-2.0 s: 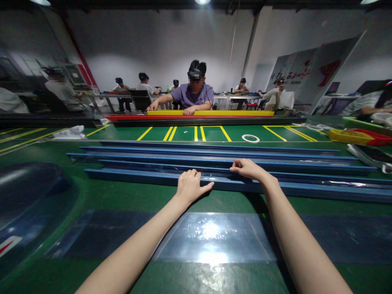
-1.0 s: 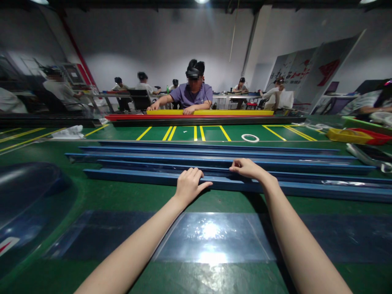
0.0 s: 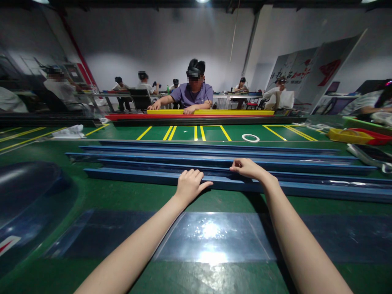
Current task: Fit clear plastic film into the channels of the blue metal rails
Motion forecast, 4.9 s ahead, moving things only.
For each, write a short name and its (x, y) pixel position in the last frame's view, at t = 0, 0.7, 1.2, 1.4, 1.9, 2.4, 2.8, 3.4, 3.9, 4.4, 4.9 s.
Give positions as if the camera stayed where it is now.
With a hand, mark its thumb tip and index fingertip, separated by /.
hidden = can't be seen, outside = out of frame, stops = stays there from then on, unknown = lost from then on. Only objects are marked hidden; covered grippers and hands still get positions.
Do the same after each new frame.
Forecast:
long blue metal channel rail: (222, 180) (222, 179) (222, 179) (222, 180) (216, 178) stops
left hand: (212, 183)/(201, 180) (212, 183)/(203, 181) (212, 183)/(202, 182) (211, 182)/(203, 180) (202, 177)/(201, 179) (204, 176)/(197, 179) (205, 177)/(198, 179) (205, 176)/(197, 180) (205, 177)/(197, 178) (206, 177)/(197, 177) (188, 183)/(179, 178)
right hand: (230, 169)/(233, 171) (230, 168)/(233, 171) (230, 169)/(233, 172) (227, 169)/(227, 171) (218, 169)/(216, 169) (229, 170)/(227, 169) stops

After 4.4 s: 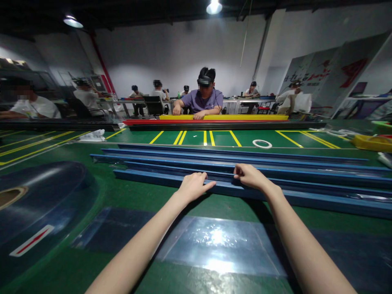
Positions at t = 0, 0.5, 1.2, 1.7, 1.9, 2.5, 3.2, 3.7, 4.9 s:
left hand: (215, 183)/(206, 182) (197, 187)/(188, 182) (198, 187)/(188, 183) (198, 187)/(188, 183) (198, 187)/(188, 183) (198, 187)/(188, 182) (198, 187)/(188, 183) (198, 187)/(191, 181) (198, 187)/(192, 180)
right hand: (237, 177)/(236, 176) (237, 177)/(236, 177) (219, 175)/(220, 175) stops

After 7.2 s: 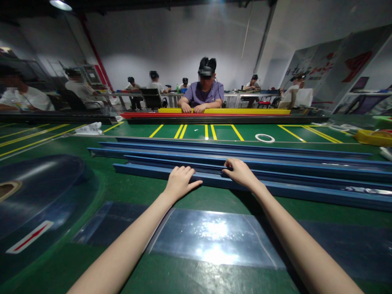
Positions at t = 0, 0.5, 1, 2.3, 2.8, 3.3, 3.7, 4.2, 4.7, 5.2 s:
long blue metal channel rail: (225, 179) (225, 179) (225, 179) (225, 179) (225, 179) (225, 179) (225, 179) (225, 181) (223, 188) (220, 188)
left hand: (202, 181)/(193, 176) (202, 181)/(193, 176) (202, 181)/(193, 176) (201, 181)/(193, 176) (202, 181)/(193, 176) (201, 181)/(193, 176) (201, 181)/(192, 176) (203, 184)/(193, 180) (208, 194)/(196, 188) (193, 193)/(185, 187)
right hand: (224, 169)/(225, 169) (224, 169)/(226, 169) (224, 169)/(226, 170) (224, 169)/(226, 169) (224, 170)/(226, 170) (224, 169)/(226, 169) (221, 168)/(225, 169) (222, 171)/(227, 170) (227, 177)/(232, 178) (217, 179)/(225, 178)

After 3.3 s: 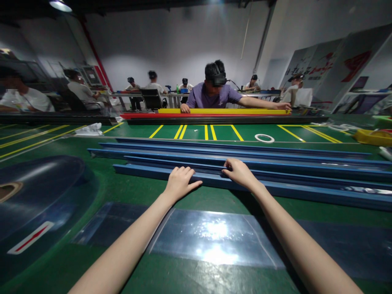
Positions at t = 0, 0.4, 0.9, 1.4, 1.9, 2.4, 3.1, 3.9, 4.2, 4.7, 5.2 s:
long blue metal channel rail: (225, 179) (225, 179) (224, 182) (223, 188) (219, 189) (219, 189) (219, 190) (219, 189) (218, 190) (217, 190) (214, 193)
left hand: (201, 181)/(193, 176) (201, 182)/(192, 177) (203, 185)/(193, 180) (208, 194)/(196, 189) (193, 194)/(185, 187) (189, 192)/(179, 189) (188, 192)/(179, 189) (187, 192)/(177, 187) (187, 192)/(178, 186) (188, 193)/(179, 185) (191, 199)/(182, 191)
right hand: (224, 170)/(226, 170) (220, 168)/(225, 169) (222, 171)/(227, 171) (226, 178)/(232, 179) (217, 180)/(225, 179) (216, 180)/(221, 178) (217, 179)/(221, 179) (217, 180)/(221, 179) (207, 180)/(214, 177) (200, 194)/(202, 179) (206, 201)/(206, 182)

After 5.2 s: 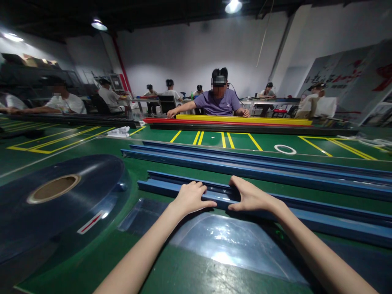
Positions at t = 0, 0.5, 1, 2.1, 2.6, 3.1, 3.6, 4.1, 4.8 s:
long blue metal channel rail: (239, 202) (234, 199) (231, 199) (234, 199) stops
left hand: (217, 205)/(206, 196) (192, 184)/(189, 190) (181, 180)/(178, 186) (162, 175)/(153, 183) (159, 176)/(151, 178) (150, 177)/(148, 181) (142, 176)/(146, 176) (145, 178)/(147, 179) (145, 178)/(147, 178)

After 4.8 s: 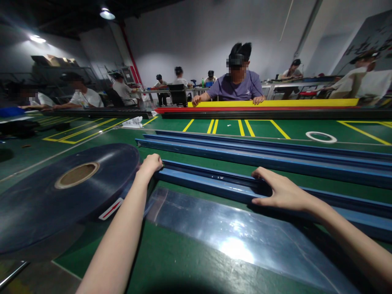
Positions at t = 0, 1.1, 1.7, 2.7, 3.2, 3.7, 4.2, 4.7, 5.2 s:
long blue metal channel rail: (260, 193) (264, 194) (292, 201) (290, 186) (278, 176) (276, 173) (271, 169) (264, 163) (264, 164)
left hand: (160, 167)/(162, 167) (177, 155)/(182, 154) (296, 203)/(282, 181) (261, 184)/(251, 165) (236, 173)/(233, 154) (236, 170)/(231, 153) (231, 165)/(227, 149) (228, 159)/(223, 145) (231, 153)/(226, 144)
right hand: (253, 199)/(251, 180) (254, 201)/(251, 180) (308, 205)/(298, 177) (353, 201)/(341, 182) (323, 191)/(320, 167) (319, 187)/(316, 165) (308, 178)/(308, 159) (297, 170)/(299, 154) (305, 158)/(297, 154)

